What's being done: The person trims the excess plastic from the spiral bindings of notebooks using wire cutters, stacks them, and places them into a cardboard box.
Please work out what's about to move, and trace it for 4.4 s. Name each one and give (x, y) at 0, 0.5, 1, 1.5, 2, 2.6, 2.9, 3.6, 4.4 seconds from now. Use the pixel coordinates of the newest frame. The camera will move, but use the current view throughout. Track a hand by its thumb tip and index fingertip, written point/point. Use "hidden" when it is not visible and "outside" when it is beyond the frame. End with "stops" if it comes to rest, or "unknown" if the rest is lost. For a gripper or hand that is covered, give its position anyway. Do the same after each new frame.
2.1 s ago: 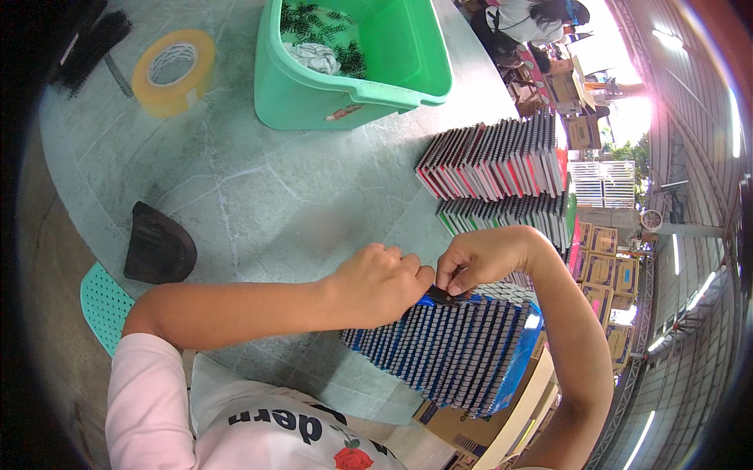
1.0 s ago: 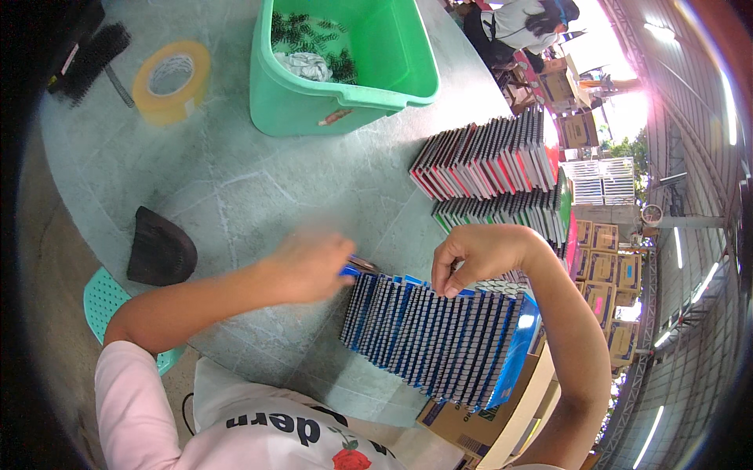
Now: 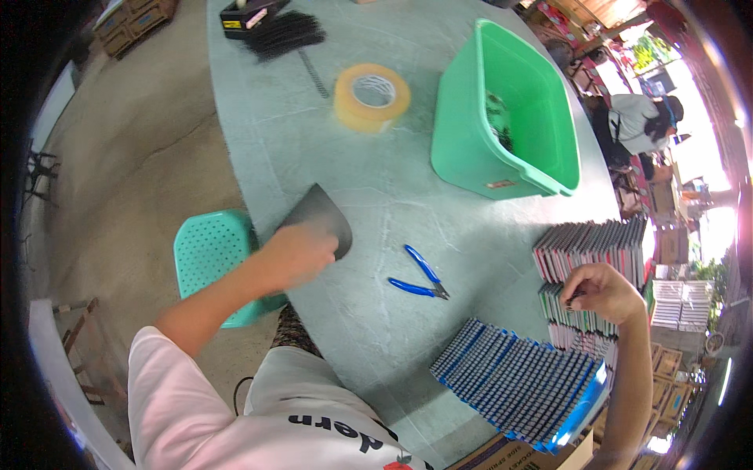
blue-handled wire cutters: (421, 278) (421, 278) (425, 283) (472, 353) (479, 359) (484, 362) (484, 361) (498, 354) (514, 341)
black spiral binding offcut: (571, 302) (578, 120) hidden hidden hidden hidden hidden hidden hidden
left hand: (329, 261)/(327, 251) (358, 279)/(357, 270) (412, 295)/(428, 267) (491, 337)/(483, 362) (495, 341)/(492, 370) (506, 344)/(489, 372) (510, 338)/(496, 375) (507, 350)/(489, 355) (515, 346)/(502, 342)
right hand: (572, 310)/(566, 296) (580, 133)/(576, 117) (602, 324)/(631, 270) (571, 398)/(598, 360) (576, 399)/(598, 364) (577, 400)/(599, 364) unknown

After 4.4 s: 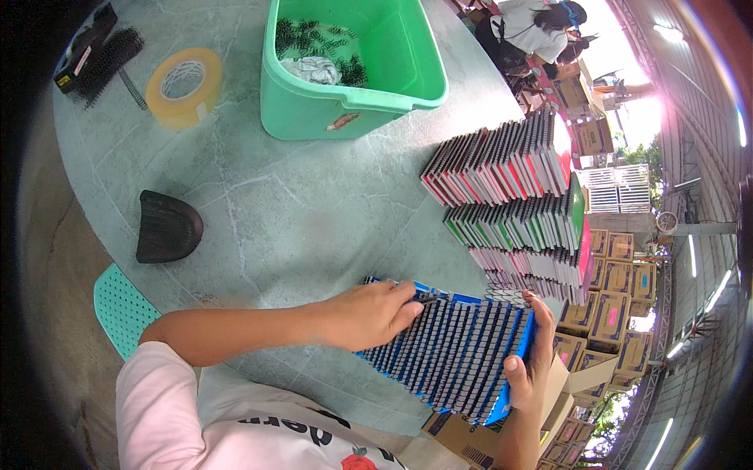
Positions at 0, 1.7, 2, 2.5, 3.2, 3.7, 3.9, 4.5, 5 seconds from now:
blue-handled wire cutters: (418, 298) (425, 312) (427, 293) (436, 292) (444, 291) (447, 289) (445, 291) (456, 298) (474, 299)
left hand: (417, 307)/(406, 301) (433, 324)/(416, 322) (431, 315)/(419, 282) (433, 306)/(428, 278) (422, 295)/(430, 275) (425, 296)/(441, 272) (425, 297)/(432, 278) (433, 305)/(445, 284) (448, 305)/(461, 278)

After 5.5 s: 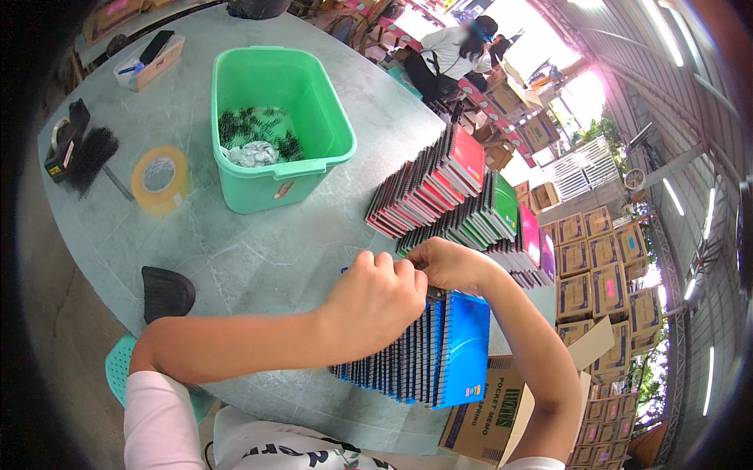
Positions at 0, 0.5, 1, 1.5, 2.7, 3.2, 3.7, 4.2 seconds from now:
blue-handled wire cutters: (428, 295) (424, 296) (423, 294) (385, 288) (348, 329) (355, 341) (371, 335) (368, 336)
black spiral binding offcut: hidden hidden hidden (409, 279) (338, 124) hidden hidden hidden
left hand: (392, 295)/(396, 284) (387, 293)/(391, 281) (387, 291)/(390, 283) (381, 303)/(369, 282) (358, 347)/(344, 332) (366, 321)/(374, 345) (380, 312)/(396, 345) (380, 313)/(389, 344)
right hand: (410, 282)/(405, 279) (409, 280)/(407, 280) (406, 280)/(405, 277) (406, 285)/(402, 284) (332, 107)/(330, 118) (445, 316)/(464, 261) (432, 335)/(453, 298) (432, 337)/(452, 298)

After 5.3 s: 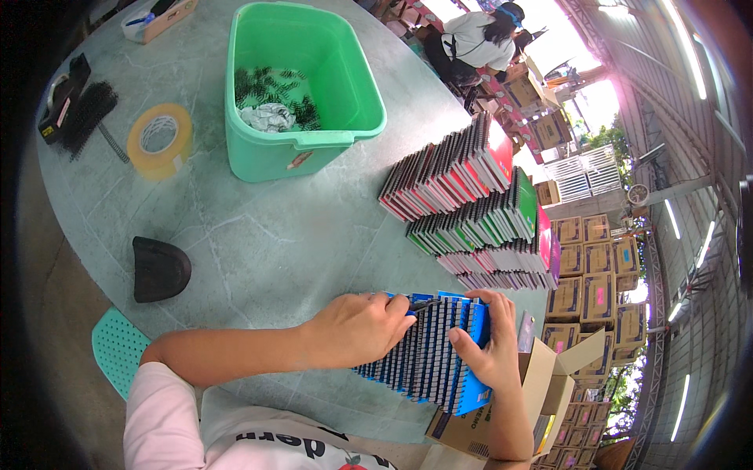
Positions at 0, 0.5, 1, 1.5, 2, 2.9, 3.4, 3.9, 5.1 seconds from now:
blue-handled wire cutters: (413, 308) (394, 333) (400, 338) (418, 311) (415, 336) (363, 300) (289, 304) (277, 313) (277, 313)
left hand: (411, 323)/(393, 316) (414, 302)/(412, 341) (414, 308)/(408, 343) (419, 323)/(399, 321) (438, 305)/(432, 347) (375, 311)/(356, 302) (292, 316)/(287, 295) (299, 214)/(320, 181) (186, 138)/(190, 123)

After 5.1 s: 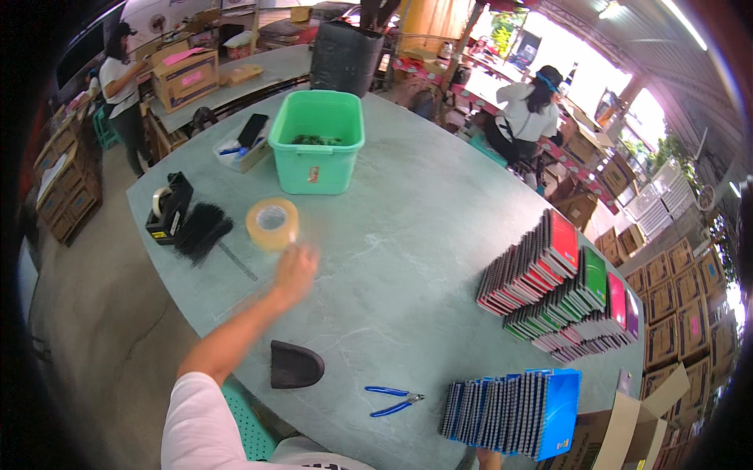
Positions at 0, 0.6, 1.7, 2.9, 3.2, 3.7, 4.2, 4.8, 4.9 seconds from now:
blue-handled wire cutters: (394, 399) (342, 270) (264, 211) stops
stack of blue spiral notebooks: (514, 412) (514, 412) (496, 378) (449, 204) (444, 202) (440, 205) (426, 195) stops
open cardboard box: (624, 435) (624, 435) (624, 435) (624, 435) (624, 435) (624, 435) (624, 435) (618, 459) (616, 458)
left hand: (310, 265)/(313, 253) (334, 291)/(335, 285) (436, 363)/(439, 365) (410, 209)/(419, 219) (405, 211)/(412, 221) (399, 217)/(408, 224) (444, 327)/(446, 317) outside outside

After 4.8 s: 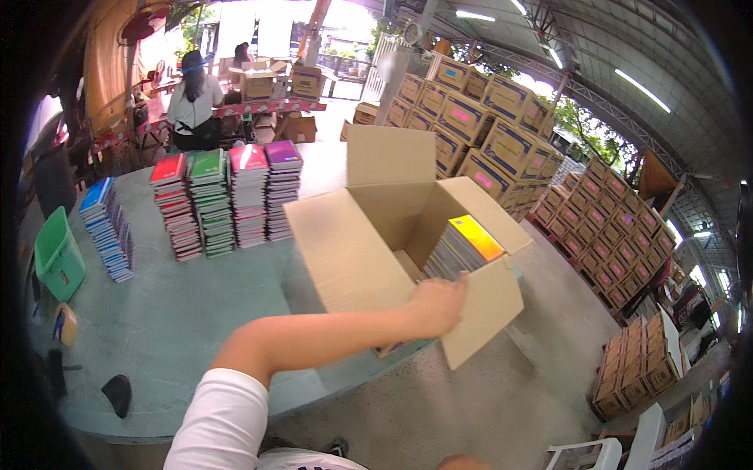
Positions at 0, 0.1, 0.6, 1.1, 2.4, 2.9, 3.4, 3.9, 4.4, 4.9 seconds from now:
open cardboard box: (406, 244) (405, 246) (405, 247) (391, 260) stops
stack of yellow-orange notebooks: (465, 247) (465, 247) (465, 247) (465, 247) (458, 289) (446, 283) (450, 280) (450, 277) (435, 269) (435, 258)
left hand: (456, 316)/(459, 274) (448, 316)/(449, 281) (370, 313)/(373, 293) (451, 233)/(440, 261) (459, 251)/(450, 279) (430, 242)/(432, 271) (446, 263)/(436, 275) (440, 257)/(434, 279) (434, 253)/(436, 270) (432, 244)/(437, 260)

